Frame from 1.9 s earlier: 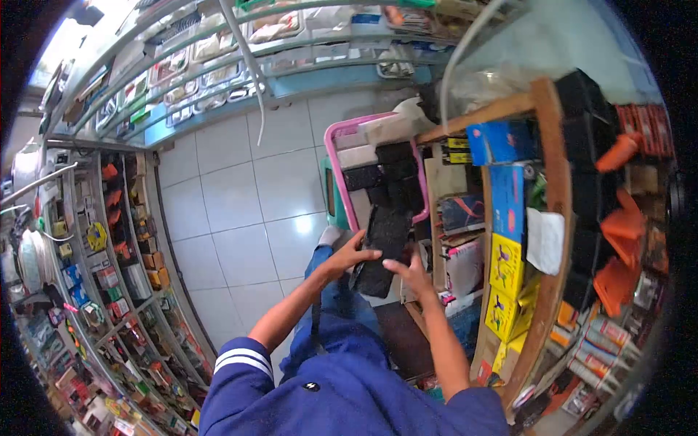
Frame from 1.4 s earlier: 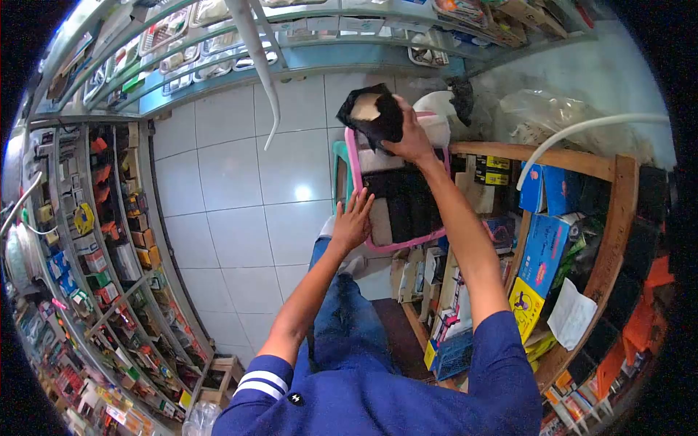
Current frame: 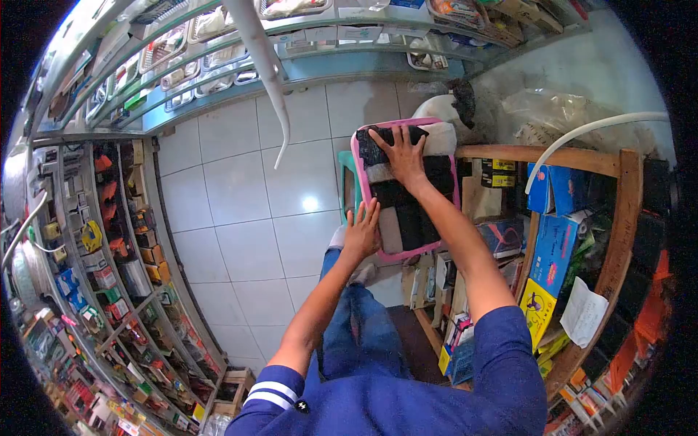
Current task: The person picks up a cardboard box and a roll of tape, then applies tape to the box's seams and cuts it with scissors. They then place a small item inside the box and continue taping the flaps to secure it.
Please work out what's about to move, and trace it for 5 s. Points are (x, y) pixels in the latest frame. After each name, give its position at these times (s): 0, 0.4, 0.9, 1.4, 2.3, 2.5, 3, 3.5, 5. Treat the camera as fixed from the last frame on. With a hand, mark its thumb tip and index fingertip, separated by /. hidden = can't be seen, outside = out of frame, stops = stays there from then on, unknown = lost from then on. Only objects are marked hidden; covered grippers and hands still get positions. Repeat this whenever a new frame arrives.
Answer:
black-handled scissors: hidden hidden hidden hidden hidden (535, 414) (546, 408) (557, 401) hidden
left hand: (375, 235)/(377, 203) (375, 239)/(376, 201) (376, 238)/(377, 204) (375, 240)/(377, 205) (339, 289)/(336, 258) unknown
right hand: (390, 152)/(369, 129) (386, 155)/(367, 126) (369, 167)/(382, 134) (366, 176)/(376, 143) (386, 353)/(395, 339) (414, 413)/(417, 393) (555, 401)/(551, 401) (555, 394)/(556, 396) (584, 367)/(582, 363)

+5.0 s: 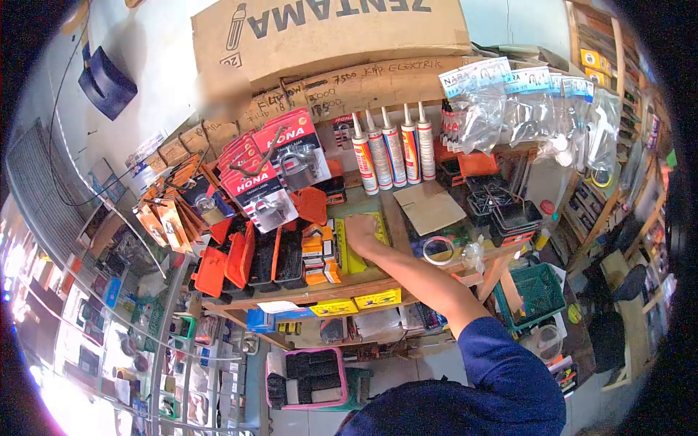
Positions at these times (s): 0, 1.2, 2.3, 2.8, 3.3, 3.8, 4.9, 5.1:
small brown cardboard box: (429, 207) (411, 180) (412, 245) (436, 316) (424, 331) (421, 313) (414, 339) (411, 340)
right hand: (355, 226)/(356, 228) (420, 186)/(423, 183) (463, 248)/(457, 229) (456, 297)/(459, 269) (437, 317)/(436, 301) (428, 321)/(430, 306) (427, 327)/(415, 311) (425, 324)/(422, 318)

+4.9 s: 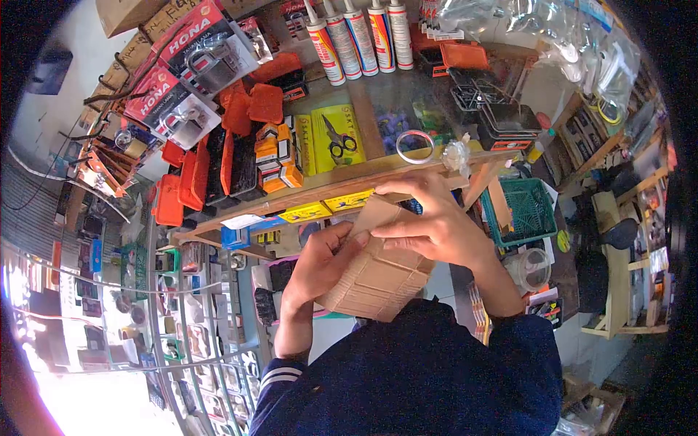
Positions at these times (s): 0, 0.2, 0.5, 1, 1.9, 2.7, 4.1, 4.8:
small brown cardboard box: (376, 265) (374, 263) (379, 270) (377, 264) (386, 281) (371, 281) (362, 237) (362, 254)
left hand: (365, 237)/(368, 237) (366, 234)/(368, 236) (367, 234)/(373, 233) (363, 233)/(369, 236) (381, 249)/(383, 252) (352, 249)/(358, 247) (323, 236)/(329, 227) (332, 254)/(334, 256)
right hand: (395, 247)/(377, 227) (393, 241)/(389, 235) (396, 233)/(399, 228) (423, 221)/(423, 199) (410, 239)/(399, 234) (459, 159)/(465, 149) (427, 214)/(432, 203) (399, 231)/(401, 225)

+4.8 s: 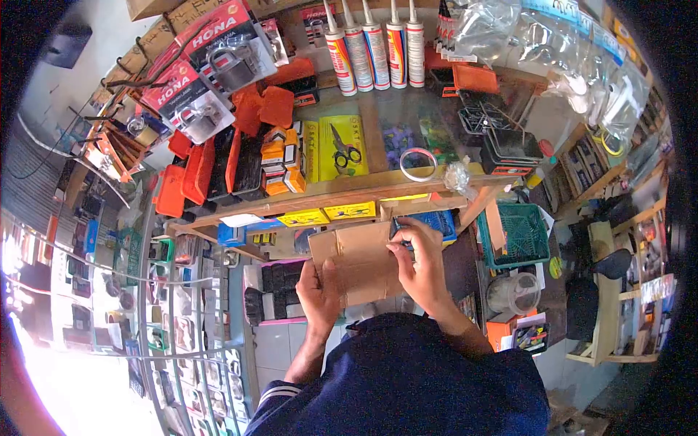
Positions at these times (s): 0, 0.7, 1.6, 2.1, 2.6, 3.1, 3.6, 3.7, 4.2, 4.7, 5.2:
small brown cardboard box: (358, 264) (344, 263) (363, 223) (377, 255) (388, 250) (379, 274) (375, 282) (374, 285) (362, 281) stops
left hand: (328, 261)/(330, 263) (310, 261)/(318, 269) (316, 248)/(317, 229) (356, 263)/(293, 210) (382, 295)/(341, 237) (369, 317)/(347, 274) (362, 316)/(357, 292) (361, 322)/(357, 299) (346, 321)/(335, 297) (358, 315)/(344, 287) (358, 316)/(342, 284)
right hand: (395, 246)/(398, 240) (442, 204)/(438, 207) (410, 239)/(427, 214) (419, 250)/(437, 212) (416, 256)/(431, 212) (412, 256)/(421, 218) (403, 251)/(401, 250) (398, 258)/(398, 252) (397, 288)/(410, 241) (395, 278)/(404, 254) (404, 279)/(408, 265)

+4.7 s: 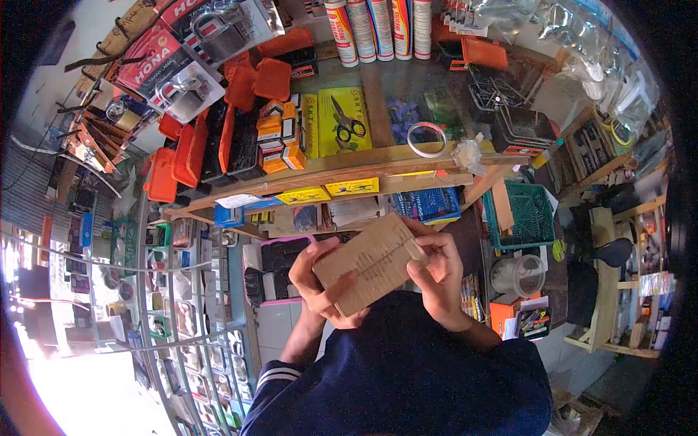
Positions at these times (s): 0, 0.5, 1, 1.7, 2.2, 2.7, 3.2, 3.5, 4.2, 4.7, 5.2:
small brown cardboard box: (369, 265) (368, 265) (377, 259) (359, 117) (354, 114) stops
roll of clear tape: (426, 138) (426, 138) (426, 138) (427, 136) (438, 201) (402, 258) (400, 291) (407, 294) (406, 301) (420, 295) (407, 306)
left hand: (366, 304)/(352, 275) (367, 306)/(350, 272) (372, 296)/(360, 261) (355, 124)/(336, 97) (390, 209)/(377, 144) (362, 256)/(363, 231) (379, 286)/(397, 265) (381, 291)/(396, 269) (381, 296)/(388, 274) (383, 296)/(396, 275) (385, 311)/(396, 313)
right hand: (407, 265)/(417, 238) (416, 266)/(420, 250) (420, 259)/(430, 246) (429, 161)/(431, 156) (451, 222)/(450, 210) (425, 289)/(447, 263) (417, 301)/(404, 295) (414, 298)/(417, 301) (418, 300)/(428, 306) (419, 298)/(417, 293) (415, 312)/(412, 307)

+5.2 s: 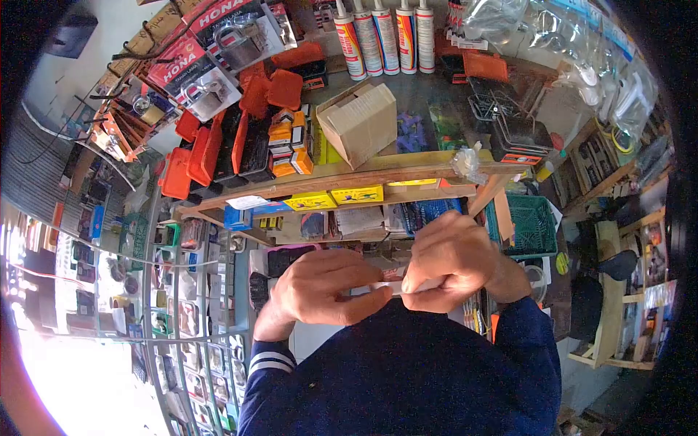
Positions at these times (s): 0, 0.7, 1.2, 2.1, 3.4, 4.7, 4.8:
roll of clear tape: (393, 286) (384, 289) (383, 289) (387, 282) (394, 283) (391, 269) (390, 270)
left hand: (376, 299)/(384, 295) (379, 299)/(372, 285) (383, 302)/(380, 285) (386, 294)/(381, 277) (386, 293)/(371, 286) (387, 282)/(352, 282) (378, 273)/(349, 274)
right hand: (404, 297)/(397, 287) (397, 300)/(372, 294) (403, 303)/(387, 300) (407, 292)/(394, 288) (415, 285)/(411, 279) (413, 273)/(401, 265) (405, 277)/(394, 248)

